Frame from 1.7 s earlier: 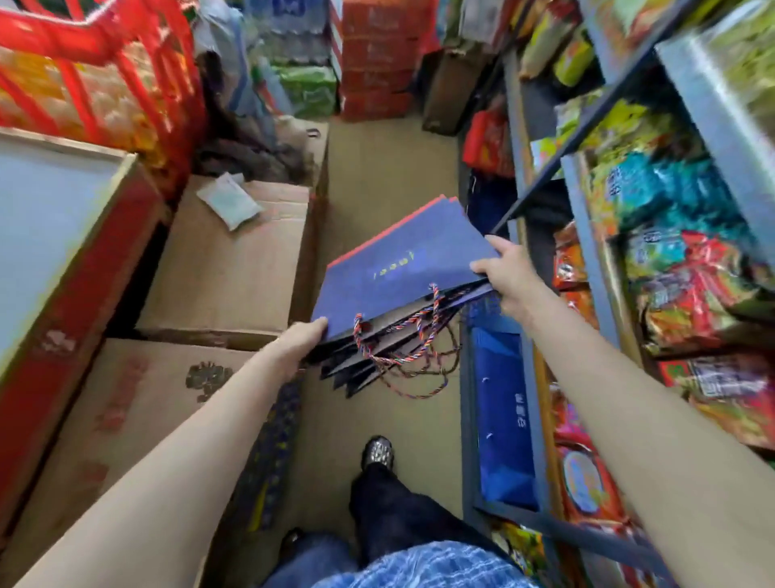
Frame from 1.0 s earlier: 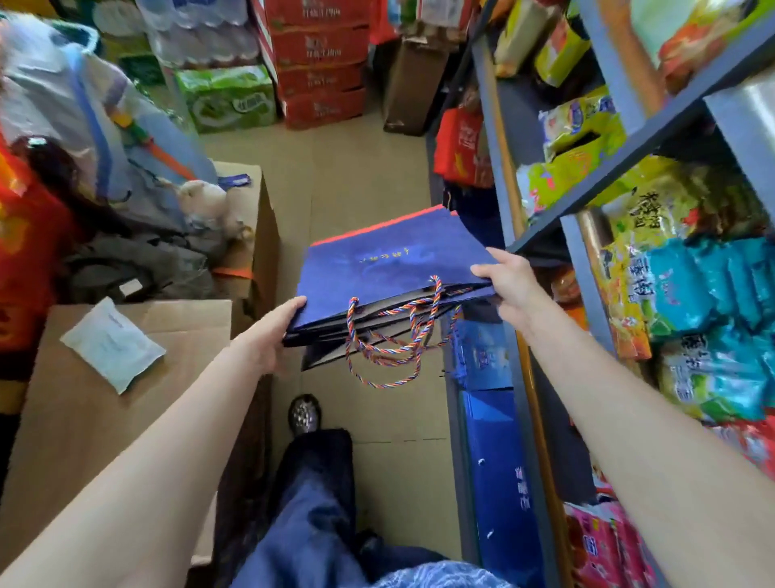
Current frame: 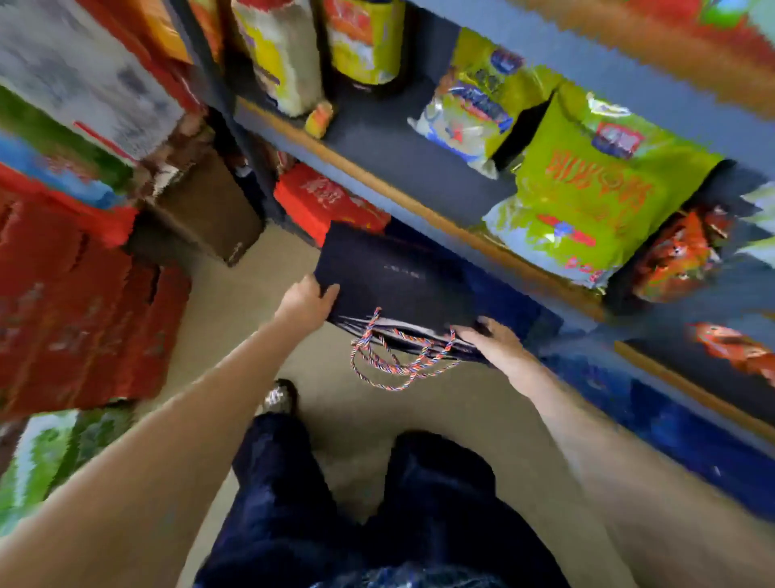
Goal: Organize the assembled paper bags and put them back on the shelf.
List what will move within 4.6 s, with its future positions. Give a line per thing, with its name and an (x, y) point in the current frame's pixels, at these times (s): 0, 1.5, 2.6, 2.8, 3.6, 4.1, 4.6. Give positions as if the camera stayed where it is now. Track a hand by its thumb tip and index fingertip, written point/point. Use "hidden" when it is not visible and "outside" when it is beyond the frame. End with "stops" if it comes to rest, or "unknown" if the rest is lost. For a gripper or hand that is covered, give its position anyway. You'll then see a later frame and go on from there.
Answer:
stack of navy paper bags with multicolored rope handles: (397, 285) (466, 290) (472, 284) stops
left hand: (332, 282)/(312, 286) (405, 310)/(420, 274) (422, 300)/(446, 289) (428, 300)/(445, 279) (434, 294)/(444, 277) (425, 291)/(438, 279) (427, 299)/(439, 279)
right hand: (455, 328)/(462, 322) (468, 353)/(492, 328) (455, 333)/(465, 318) (459, 323)/(474, 315) (458, 313)/(469, 304) (455, 322)/(477, 307) (467, 327)/(495, 329)

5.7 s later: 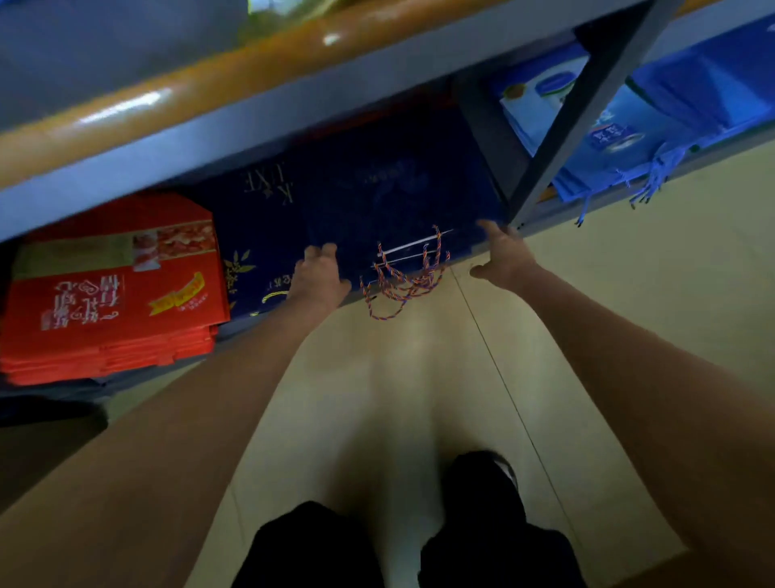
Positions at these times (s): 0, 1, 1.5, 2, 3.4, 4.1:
stack of navy paper bags with multicolored rope handles: (387, 188) (376, 198) (435, 196) stops
left hand: (345, 282)/(331, 246) (351, 290)/(303, 241) outside/(758, 271) unknown
right hand: (474, 272)/(480, 219) (465, 266)/(462, 203) outside unknown

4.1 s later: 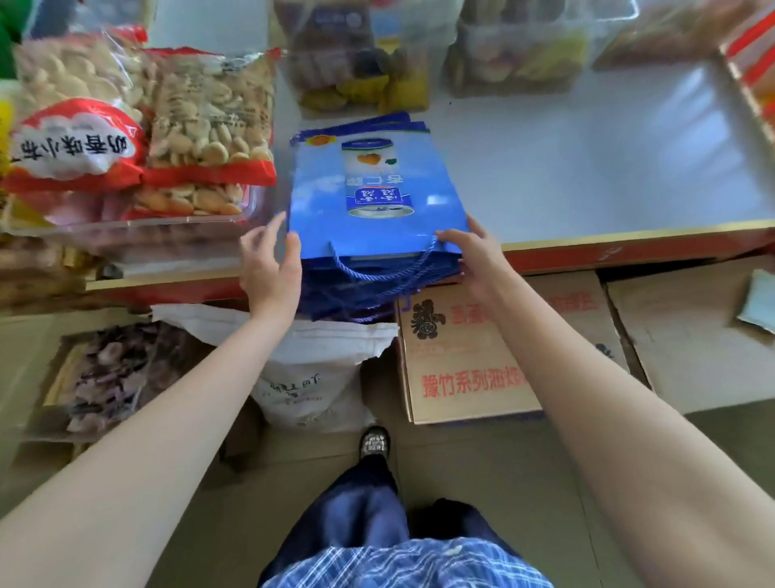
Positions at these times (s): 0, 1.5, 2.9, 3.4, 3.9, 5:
stack of light blue paper bags with blue rope handles: (373, 196) outside outside outside outside outside
left hand: (291, 230)/(280, 212) outside outside outside outside outside
right hand: (431, 238)/(444, 214) outside outside outside outside outside

